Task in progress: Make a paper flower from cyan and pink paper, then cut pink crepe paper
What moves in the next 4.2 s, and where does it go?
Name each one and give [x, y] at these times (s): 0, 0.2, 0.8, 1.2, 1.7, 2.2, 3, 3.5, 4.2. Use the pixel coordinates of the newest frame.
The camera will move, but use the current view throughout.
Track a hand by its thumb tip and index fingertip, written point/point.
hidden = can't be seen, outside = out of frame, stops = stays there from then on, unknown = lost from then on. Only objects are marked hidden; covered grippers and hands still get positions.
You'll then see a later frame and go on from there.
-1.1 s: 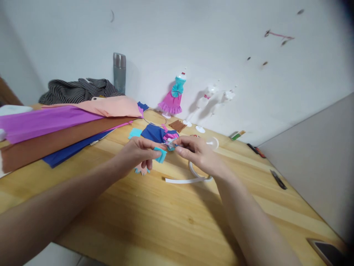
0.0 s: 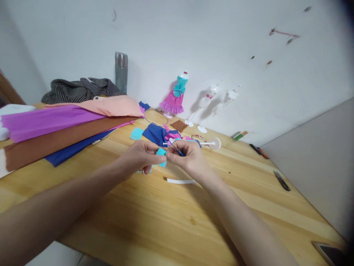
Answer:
blue-handled thread snips: [178, 150] [178, 151] [173, 148] [170, 149] stops
cyan paper square: [161, 157] [162, 157] [158, 147] [159, 148] [161, 151] stops
left hand: [166, 160]/[162, 163] [165, 159]/[157, 165] [160, 148]/[151, 156] [161, 149]/[153, 157] [162, 152]/[154, 160] stops
right hand: [165, 153]/[172, 158] [165, 154]/[173, 159] [173, 149]/[180, 158] [170, 151]/[176, 161] stops

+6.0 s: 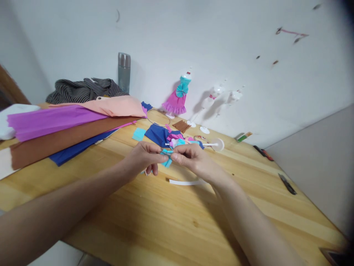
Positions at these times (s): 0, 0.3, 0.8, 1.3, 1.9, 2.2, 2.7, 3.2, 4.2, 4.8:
blue-handled thread snips: [169, 151] [169, 152] [169, 151] [179, 143] [188, 154] [189, 169] [186, 160] [169, 164] [195, 149] [215, 134]
cyan paper square: [166, 160] [166, 160] [167, 160] [165, 166] [172, 157] [180, 180] stops
left hand: [168, 157]/[160, 166] [168, 157]/[160, 165] [168, 158]/[160, 166] [168, 164]/[162, 171] [162, 146]/[161, 155] [152, 138]/[154, 144] [159, 145]/[152, 156] [169, 159]/[156, 167] [172, 156]/[153, 172] [213, 195]/[206, 193]
right hand: [167, 156]/[180, 165] [167, 156]/[181, 165] [168, 154]/[179, 165] [178, 146]/[182, 156] [180, 164]/[191, 165] [191, 177]/[200, 177] [181, 167]/[185, 170] [171, 164]/[170, 164] [202, 147]/[192, 145] [212, 132]/[207, 132]

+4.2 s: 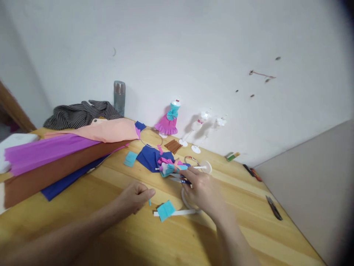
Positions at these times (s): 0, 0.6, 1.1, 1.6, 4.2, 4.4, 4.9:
blue-handled thread snips: [181, 180] [200, 165] [185, 170] [183, 172] [192, 170] [194, 168] [189, 170]
pink crepe paper sheet: [119, 149] [119, 149] [120, 142] [121, 135] [102, 129] [99, 129] [95, 122]
peach crepe paper sheet: [108, 131] [108, 131] [108, 131] [99, 130] hidden hidden hidden
purple crepe paper sheet: [47, 150] [47, 150] [47, 150] [46, 149] [131, 120] stops
brown crepe paper sheet: [58, 168] [58, 168] [58, 168] [32, 175] hidden hidden hidden
left hand: [158, 190]/[140, 207] [191, 236]/[187, 231] [135, 156]/[136, 142] [115, 133]/[114, 136] [111, 115]/[113, 117] [107, 111]/[107, 113] [106, 102]/[104, 105]
right hand: [187, 179]/[179, 175] [197, 163]/[193, 161] [184, 169]/[182, 169] [184, 171]/[180, 169] [191, 169]/[188, 168] [193, 167]/[189, 168] [190, 169]/[186, 168]

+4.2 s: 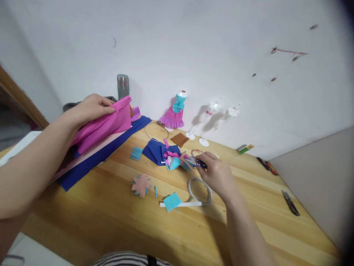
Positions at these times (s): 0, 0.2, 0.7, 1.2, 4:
blue-handled thread snips: [197, 163] [200, 161] [194, 163] [192, 164] [211, 146]
pink crepe paper sheet: [105, 124] [103, 124] [99, 117] [124, 123] [172, 160]
brown crepe paper sheet: hidden hidden hidden [37, 153] [64, 177]
left hand: [113, 110]/[115, 112] [110, 106]/[110, 108] [108, 97]/[107, 101] [135, 117]/[131, 123] unknown
right hand: [197, 162]/[193, 161] [199, 160]/[195, 161] [196, 162]/[191, 161] [188, 163]/[184, 161] [201, 142]/[199, 132]

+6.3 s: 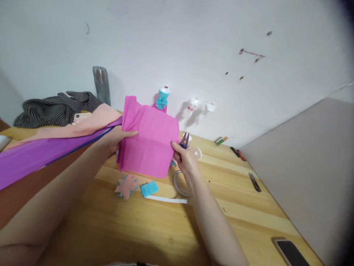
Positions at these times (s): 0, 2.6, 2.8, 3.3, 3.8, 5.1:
blue-handled thread snips: [184, 142] [193, 139] [190, 139] [191, 143] [184, 141] [179, 145]
pink crepe paper sheet: [148, 139] [141, 140] [140, 139] [136, 138] [137, 141] [146, 162]
left hand: [141, 134]/[142, 126] [136, 128]/[128, 134] [135, 127]/[131, 132] [129, 126]/[127, 132] [131, 129]/[135, 131] [152, 149]/[161, 133]
right hand: [170, 141]/[178, 149] [180, 138]/[184, 143] [178, 140]/[181, 144] [181, 147]/[178, 141] [174, 144]/[176, 146] [169, 147]/[171, 145]

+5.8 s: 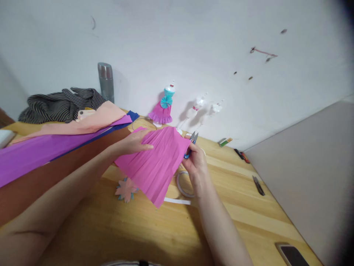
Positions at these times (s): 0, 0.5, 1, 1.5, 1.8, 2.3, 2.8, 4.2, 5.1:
blue-handled thread snips: hidden hidden [194, 146] [189, 143] [186, 147] [179, 152] [196, 141] [215, 139] [215, 137]
pink crepe paper sheet: [156, 161] [154, 158] [152, 155] [147, 150] [145, 150] [144, 149] [148, 137] [152, 128] [153, 128]

